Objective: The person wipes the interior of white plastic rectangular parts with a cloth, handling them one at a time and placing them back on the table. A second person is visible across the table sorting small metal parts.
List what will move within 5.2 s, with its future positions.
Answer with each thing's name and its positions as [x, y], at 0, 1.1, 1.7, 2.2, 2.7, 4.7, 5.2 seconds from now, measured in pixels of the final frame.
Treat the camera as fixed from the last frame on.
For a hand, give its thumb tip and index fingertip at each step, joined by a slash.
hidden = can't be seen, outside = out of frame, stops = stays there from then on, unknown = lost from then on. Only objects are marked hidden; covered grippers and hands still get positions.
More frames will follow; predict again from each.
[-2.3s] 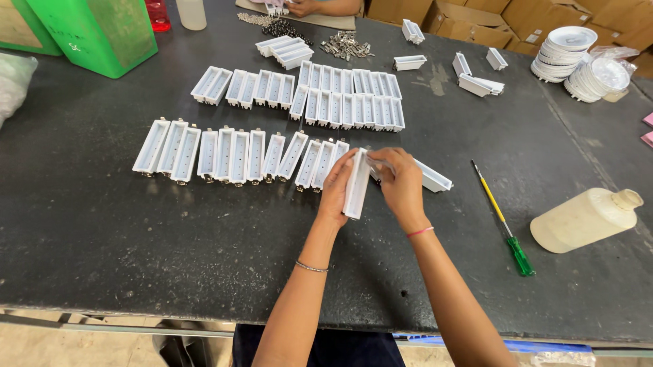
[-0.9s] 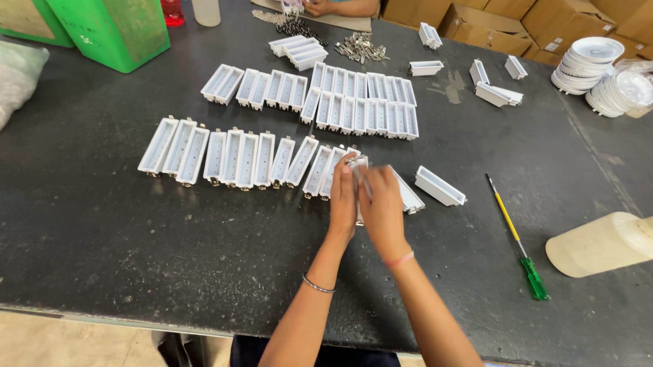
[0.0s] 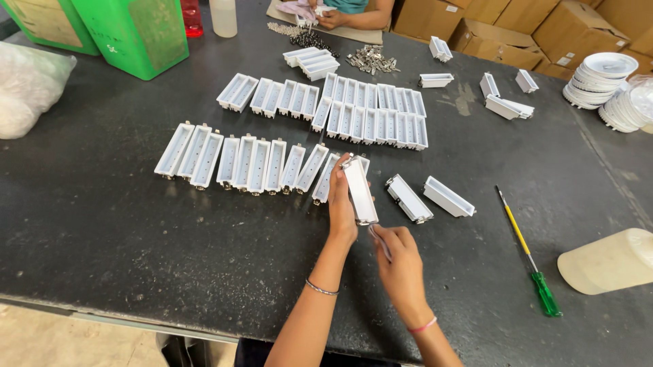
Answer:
white rectangular plastic housing: [359, 191] [340, 204] [329, 198] [349, 196] [386, 191] [373, 183] [373, 183]
small grey cloth: [380, 241] [459, 202] [404, 227] [372, 239] [387, 221] [419, 229] [424, 226]
left hand: [337, 173]/[346, 157] [340, 178]/[363, 175] [330, 176]/[350, 171] [331, 176]/[352, 171] [295, 168]/[302, 162] unknown
right hand: [376, 241]/[375, 229] [459, 199]/[465, 189] [403, 226]/[400, 208] [365, 239]/[365, 221] [382, 223]/[388, 208] [418, 224]/[421, 218] [422, 220]/[430, 215]

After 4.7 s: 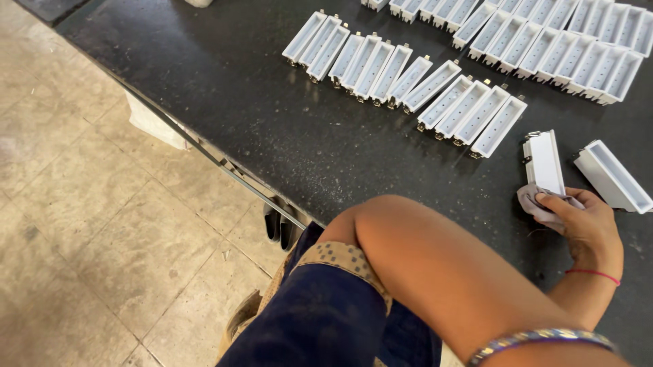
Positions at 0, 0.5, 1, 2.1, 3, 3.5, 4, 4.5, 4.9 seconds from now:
white rectangular plastic housing: [545, 165] [561, 164] [565, 165] [485, 120] [506, 179] [478, 127] [493, 146] [490, 147] [464, 120]
small grey cloth: [541, 203] [552, 203] [550, 204] [473, 186] [561, 147] [458, 160] [504, 145] [478, 161] [489, 158]
right hand: [543, 196]/[552, 191] [552, 195]/[569, 194] [550, 196]/[577, 193] [471, 187]/[481, 161] [553, 159]/[571, 139] [466, 179]/[460, 160] [504, 166]/[509, 142] [494, 178]/[482, 159] [499, 177]/[486, 158]

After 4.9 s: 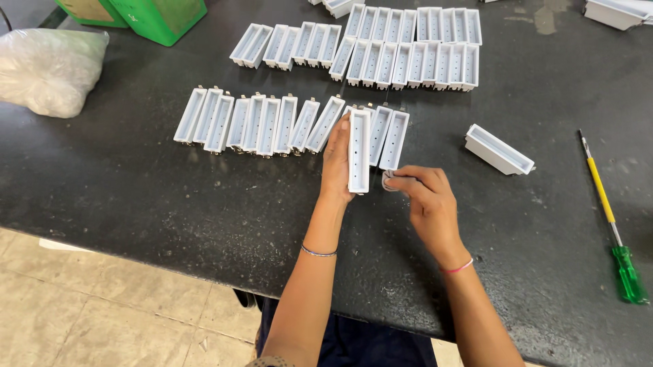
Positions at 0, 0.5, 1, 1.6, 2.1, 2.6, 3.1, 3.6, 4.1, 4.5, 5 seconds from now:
white rectangular plastic housing: [359, 151] [392, 170] [410, 184] [411, 185] [406, 185] [360, 158] [351, 155] [406, 180] [385, 167] [354, 151] [366, 154]
small grey cloth: [391, 180] [401, 169] [478, 159] [439, 159] [422, 161] [390, 197] [407, 181] [446, 161] [395, 176] [382, 192] [410, 183]
left hand: [344, 125]/[356, 114] [383, 137]/[399, 129] [412, 149]/[433, 148] [413, 153]/[424, 145] [406, 152]/[418, 143] [347, 127]/[369, 125] [342, 128]/[371, 124] [402, 150]/[427, 142] [376, 138]/[398, 125] [333, 126]/[350, 108] [350, 129]/[361, 113]
right hand: [406, 192]/[387, 182] [419, 182]/[404, 169] [483, 161]/[482, 147] [451, 174]/[444, 153] [433, 181]/[422, 161] [402, 204]/[389, 196] [422, 188]/[405, 175] [448, 168]/[446, 150] [405, 189]/[396, 173] [398, 201]/[379, 189] [407, 182]/[402, 169]

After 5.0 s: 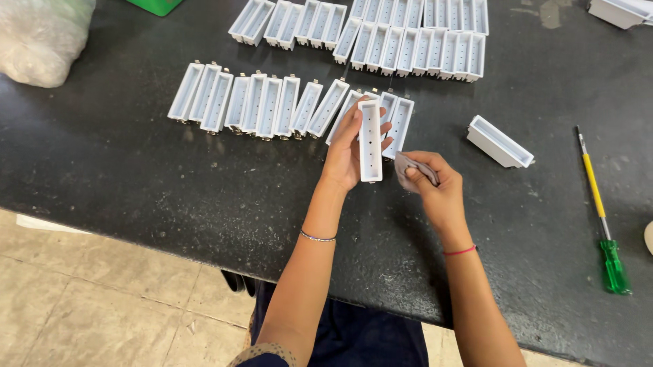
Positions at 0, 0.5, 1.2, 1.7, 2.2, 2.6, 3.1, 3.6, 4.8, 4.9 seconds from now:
white rectangular plastic housing: [370, 141] [376, 145] [404, 164] [409, 162] [396, 140] [389, 136] [404, 153] [429, 133] [418, 127] [418, 127]
small grey cloth: [413, 171] [416, 169] [451, 156] [422, 138] [416, 199] [425, 207] [414, 208] [432, 167] [511, 173] [508, 173]
left hand: [356, 114]/[367, 98] [363, 113]/[390, 117] [391, 132]/[408, 126] [412, 137]/[420, 122] [376, 120]/[390, 108] [355, 115]/[379, 105] [379, 121]/[407, 110] [324, 108]/[353, 104] [371, 117]/[379, 114] [392, 130]/[393, 117]
right hand: [410, 170]/[406, 157] [416, 165]/[414, 152] [450, 152]/[456, 139] [422, 143]/[429, 125] [413, 196]/[416, 184] [419, 201]/[426, 181] [407, 205]/[414, 187] [427, 169]/[432, 154] [506, 165]/[515, 158] [502, 165]/[508, 156]

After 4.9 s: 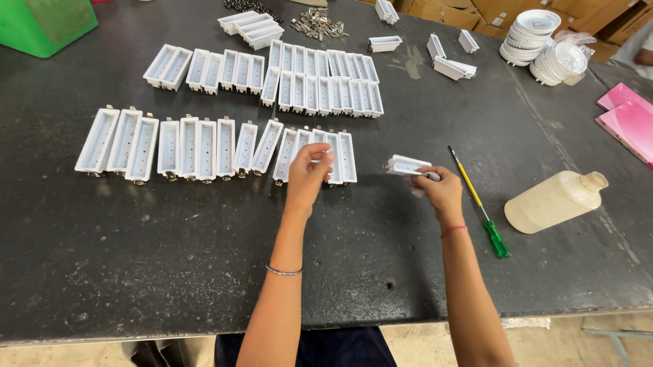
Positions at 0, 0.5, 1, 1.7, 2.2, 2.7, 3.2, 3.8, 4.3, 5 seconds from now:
white rectangular plastic housing: [410, 167] [384, 178] [351, 183] [340, 177] [337, 173] [332, 170] [326, 173] [312, 170] [350, 196] [342, 193]
small grey cloth: [420, 183] [384, 200] [537, 174] [601, 166] [644, 204] outside [525, 200] [377, 160] [373, 171] [369, 165]
off-white plastic bottle: [552, 202] [552, 202] [552, 202] [555, 200] [576, 216] [594, 233] [562, 211] [541, 215] stops
left hand: [332, 159]/[330, 149] [369, 186]/[371, 167] [340, 163]/[350, 166] [328, 158]/[340, 162] [324, 155]/[338, 158] [322, 155]/[337, 159] [316, 155]/[329, 152] [300, 149]/[315, 151] [347, 168]/[357, 174] [339, 166]/[349, 171]
right hand: [416, 178]/[417, 171] [385, 197]/[380, 187] [541, 174]/[538, 165] [591, 162]/[605, 154] [648, 198]/[649, 200] outside [618, 163]/[618, 167] [395, 150]/[377, 147] [382, 162]/[380, 160] [372, 165]/[369, 154]

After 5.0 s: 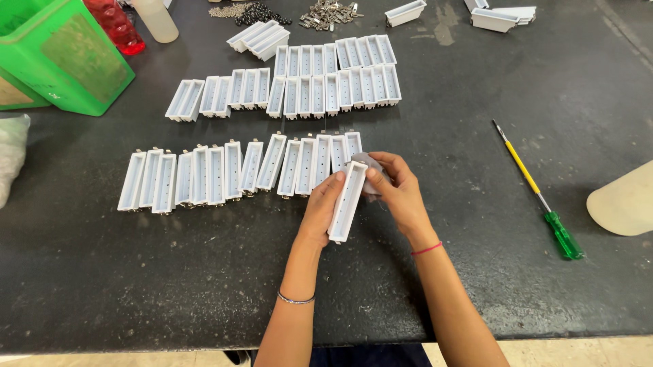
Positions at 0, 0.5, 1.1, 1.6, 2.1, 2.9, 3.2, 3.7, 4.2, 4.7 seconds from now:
white rectangular plastic housing: [347, 202] [341, 199] [340, 195] [349, 205] [336, 199] [321, 185] [316, 182] [321, 181] [312, 182] [322, 187]
small grey cloth: [371, 169] [373, 174] [380, 171] [357, 172] [340, 194] [308, 235] [324, 226] [308, 229] [304, 220] [308, 218]
left hand: [338, 175]/[355, 176] [332, 171]/[357, 177] [328, 170]/[344, 170] [343, 175]/[353, 174] [331, 170]/[338, 168] [307, 164]/[322, 160] [297, 160]/[318, 155] [300, 160]/[320, 156] [292, 162]/[309, 153] [304, 162]/[321, 158]
right hand: [372, 169]/[371, 156] [373, 170]/[374, 151] [380, 168]/[380, 152] [364, 184]/[357, 165] [346, 204]/[336, 191] [329, 237]/[307, 235] [341, 232]/[319, 226] [327, 237]/[305, 231] [321, 231]/[297, 221] [329, 223]/[304, 214]

